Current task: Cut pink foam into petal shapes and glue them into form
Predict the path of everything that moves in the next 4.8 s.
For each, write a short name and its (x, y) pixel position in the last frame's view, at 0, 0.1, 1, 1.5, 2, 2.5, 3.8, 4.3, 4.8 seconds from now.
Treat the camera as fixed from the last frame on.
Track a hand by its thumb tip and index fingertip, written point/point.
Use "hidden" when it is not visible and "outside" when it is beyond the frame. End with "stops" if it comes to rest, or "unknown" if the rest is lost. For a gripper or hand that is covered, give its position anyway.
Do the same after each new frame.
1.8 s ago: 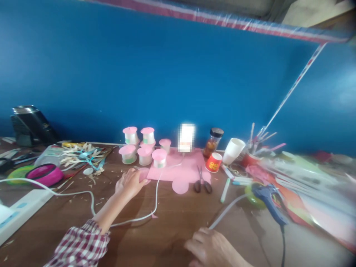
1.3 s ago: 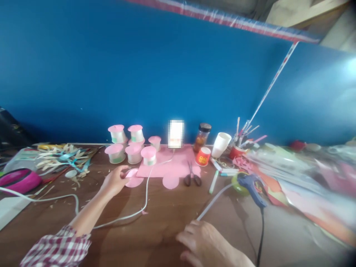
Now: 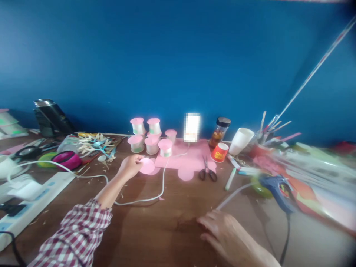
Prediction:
pink foam disc: (186, 174) (186, 174) (186, 174) (188, 174) (185, 172) (186, 174) (187, 189) stops
small white and blue glue tube: (234, 162) (234, 162) (234, 162) (234, 162) (232, 157) (225, 168) (226, 195) (221, 194) (213, 194)
small translucent glue cap: hidden hidden hidden hidden hidden hidden (174, 186) (172, 183) (170, 179)
left hand: (142, 163)/(143, 159) (141, 163)/(142, 157) (180, 176)/(179, 174) (180, 175)/(179, 174) (178, 173)/(177, 164) (180, 175)/(180, 166) (169, 186)/(174, 183) (176, 191)/(179, 176) unknown
right hand: (205, 232)/(198, 226) (206, 233)/(199, 226) (197, 221)/(199, 218) (218, 198)/(214, 193) (232, 160)/(233, 156) (228, 172)/(227, 166) (230, 191)/(222, 198) (224, 189)/(215, 188) (216, 191)/(209, 193)

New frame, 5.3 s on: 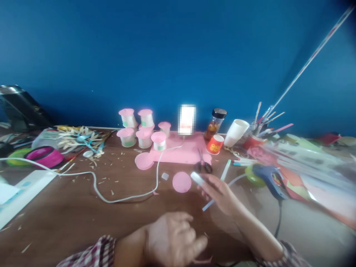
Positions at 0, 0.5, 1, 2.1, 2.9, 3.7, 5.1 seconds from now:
small white and blue glue tube: (200, 182) (197, 178) (189, 181) (185, 183) (185, 183) (190, 183) (207, 167)
right hand: (202, 182)/(197, 179) (197, 179)/(197, 176) (190, 184)/(189, 181) (186, 187)/(186, 186) (186, 186)/(185, 184) (189, 186)/(188, 184) (209, 169)/(212, 168)

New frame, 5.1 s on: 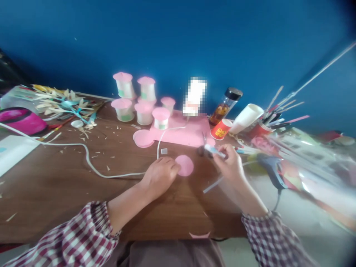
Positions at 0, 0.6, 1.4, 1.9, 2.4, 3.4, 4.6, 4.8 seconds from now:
pink foam disc: (184, 165) (184, 165) (189, 155) (189, 155) (192, 154) (194, 151) stops
small white and blue glue tube: (214, 151) (211, 148) (215, 137) stops
left hand: (175, 169)/(177, 171) (177, 164)/(175, 164) (187, 160)/(182, 154) (189, 161)/(187, 161) (190, 161)/(189, 163) (196, 156)/(195, 154) (199, 159)/(197, 153) (199, 159)/(197, 153)
right hand: (215, 154)/(219, 152) (214, 150)/(213, 146) (193, 159)/(195, 160) (197, 157)/(197, 162) (202, 157)/(203, 162) (201, 156)/(201, 159) (200, 157)/(200, 161) (198, 159)/(196, 159)

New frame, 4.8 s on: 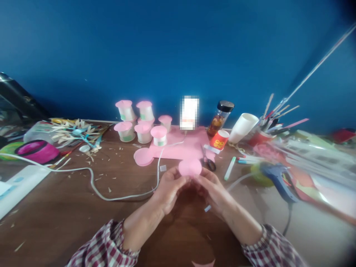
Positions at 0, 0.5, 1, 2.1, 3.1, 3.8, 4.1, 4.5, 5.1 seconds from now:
pink foam disc: (190, 167) (188, 170) (189, 169) (189, 169) (191, 168) (185, 173) (188, 173) (192, 174) (192, 173)
left hand: (194, 176)/(193, 169) (194, 175)/(193, 168) (194, 177)/(193, 169) (193, 177)/(189, 164) (187, 172)/(188, 176) (178, 166)/(181, 168) (180, 167)/(185, 170) (178, 165)/(187, 171) (184, 171)/(187, 173)
right hand: (194, 176)/(193, 175) (191, 179)/(191, 179) (192, 179)/(191, 179) (192, 178)/(190, 178) (194, 176)/(193, 178) (190, 182)/(191, 186) (197, 174)/(191, 181) (199, 169)/(196, 170) (198, 170)/(196, 170)

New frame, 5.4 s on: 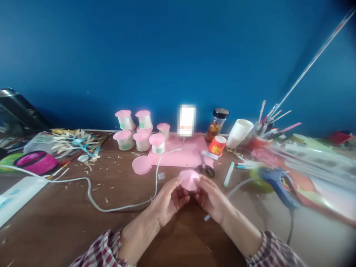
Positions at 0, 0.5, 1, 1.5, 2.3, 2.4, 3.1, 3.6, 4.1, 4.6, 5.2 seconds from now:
pink foam disc: (190, 179) (190, 179) (187, 174) (186, 176) (183, 181) (183, 181) (181, 183) (186, 174) (185, 173) (182, 179) (187, 183)
left hand: (182, 177)/(186, 178) (182, 178)/(184, 178) (184, 180)/(183, 184) (190, 185)/(192, 188) (187, 183)/(188, 187) (187, 182)/(189, 187) (182, 178)/(185, 186) (185, 180)/(185, 184) (185, 180)/(183, 184) (177, 175)/(179, 174) (180, 178)/(182, 178)
right hand: (195, 179)/(194, 178) (195, 178)/(195, 178) (198, 177)/(193, 185) (191, 184)/(190, 190) (187, 186)/(186, 192) (187, 186)/(187, 194) (184, 189)/(186, 197) (193, 179)/(191, 186) (195, 178)/(192, 183) (194, 179)/(195, 189) (197, 177)/(198, 184)

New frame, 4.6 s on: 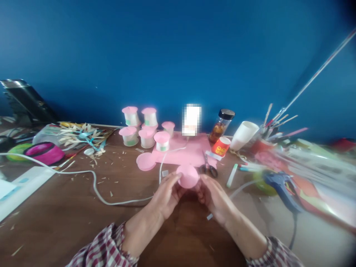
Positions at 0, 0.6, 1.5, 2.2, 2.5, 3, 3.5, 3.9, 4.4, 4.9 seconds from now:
pink foam disc: (187, 177) (192, 181) (193, 175) (191, 177) (189, 177) (189, 162) (186, 154) (181, 156) (181, 156) hidden
left hand: (182, 173)/(184, 172) (185, 176)/(187, 176) (190, 179)/(189, 182) (190, 179)/(191, 180) (189, 178)/(191, 178) (183, 177)/(182, 177) (194, 193)/(194, 188) (200, 205)/(201, 206) (202, 211)/(200, 212) (180, 180)/(187, 195)
right hand: (200, 177)/(199, 187) (202, 176)/(203, 183) (200, 178)/(200, 185) (198, 180)/(197, 185) (196, 181)/(196, 186) (191, 166)/(198, 173) (191, 154)/(191, 153) (168, 173)/(165, 171) (156, 163)/(152, 164) (165, 158)/(160, 159)

